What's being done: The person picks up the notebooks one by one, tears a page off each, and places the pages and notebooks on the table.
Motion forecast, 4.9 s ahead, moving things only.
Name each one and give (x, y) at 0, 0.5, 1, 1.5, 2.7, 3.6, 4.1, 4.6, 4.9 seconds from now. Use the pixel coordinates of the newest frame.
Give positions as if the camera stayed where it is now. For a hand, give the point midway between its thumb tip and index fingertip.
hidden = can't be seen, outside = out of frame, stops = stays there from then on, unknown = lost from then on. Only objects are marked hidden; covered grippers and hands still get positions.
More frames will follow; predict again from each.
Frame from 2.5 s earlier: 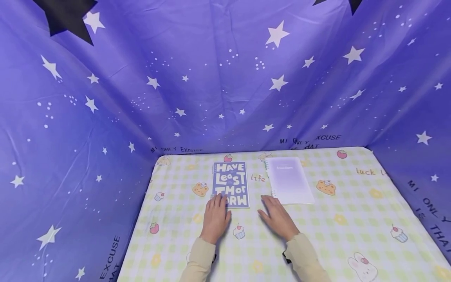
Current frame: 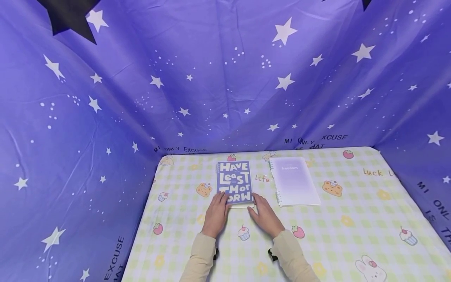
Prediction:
blue spiral notebook with white lettering: (235, 183) (235, 183) (234, 183) (234, 183) (231, 179) (227, 179) (221, 180) stops
right hand: (256, 201) (255, 200) (254, 197) (252, 192) (239, 187) (223, 189) (221, 194) (216, 200) (217, 204)

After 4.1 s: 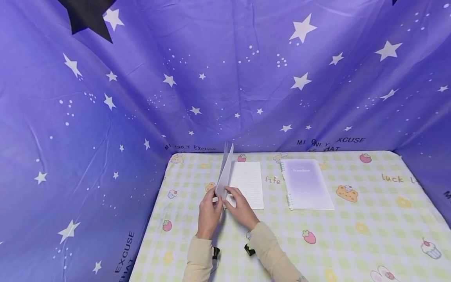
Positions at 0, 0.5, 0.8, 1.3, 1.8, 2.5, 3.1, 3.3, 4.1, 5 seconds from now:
left hand: (225, 192) (216, 192) (209, 192) (202, 196) (201, 202) (220, 194) (237, 196) (238, 197) (238, 200) (238, 200)
right hand: (230, 194) (225, 200) (226, 204) (229, 211) (229, 213) (237, 206) (253, 190) (256, 187) (261, 179) (264, 172)

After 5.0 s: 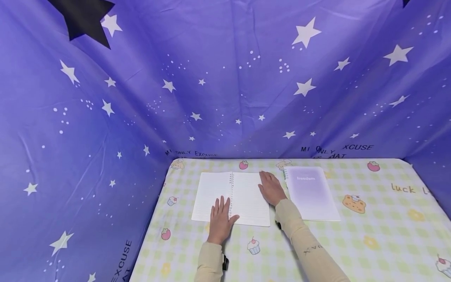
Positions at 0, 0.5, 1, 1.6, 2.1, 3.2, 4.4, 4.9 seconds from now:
right hand: (266, 179) (264, 178) (267, 174) (266, 174) (266, 175) (260, 183) (251, 198) (250, 202)

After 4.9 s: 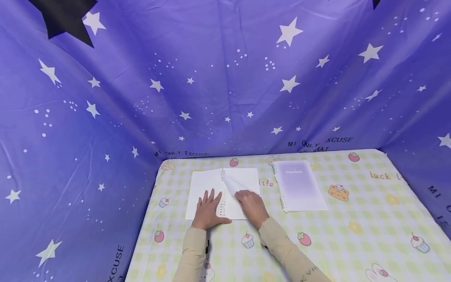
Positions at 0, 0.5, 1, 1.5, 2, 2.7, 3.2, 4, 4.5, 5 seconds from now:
white notebook page: (236, 189) (236, 192) (236, 198) (237, 205) (241, 214) (241, 223) (243, 234) (249, 246) (250, 233) (240, 222)
right hand: (242, 198) (243, 203) (247, 209) (255, 216) (261, 226) (259, 241) (260, 249) (261, 241) (264, 227) (264, 218)

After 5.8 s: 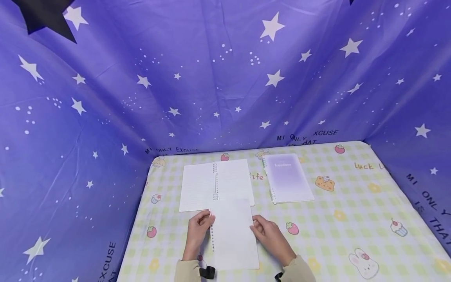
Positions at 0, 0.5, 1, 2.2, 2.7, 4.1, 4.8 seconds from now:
white notebook page: (234, 232) (235, 239) (235, 242) (233, 249) stops
left hand: (218, 215) (222, 220) (222, 221) (209, 211) (195, 201) (191, 205) (191, 205)
right hand: (256, 225) (258, 234) (259, 234) (255, 226) (241, 213) (219, 202) (216, 203)

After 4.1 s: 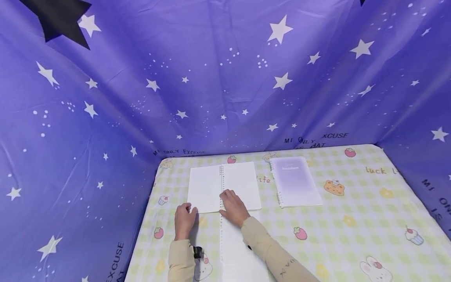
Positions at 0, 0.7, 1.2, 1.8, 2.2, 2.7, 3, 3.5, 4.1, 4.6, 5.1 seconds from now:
blue spiral notebook with white lettering: (223, 186) (223, 186) (223, 186) (222, 186) (222, 185) (222, 185) (223, 183) (224, 182) (227, 182) (231, 181) (235, 179)
left hand: (198, 207) (198, 207) (194, 207) (193, 202) (194, 198) (198, 192) (202, 190) (212, 188) (222, 189) (231, 193) (237, 199)
right hand: (225, 204) (222, 205) (223, 206) (221, 205) (218, 203) (219, 202) (220, 202) (222, 198) (222, 191) (231, 189) (244, 190)

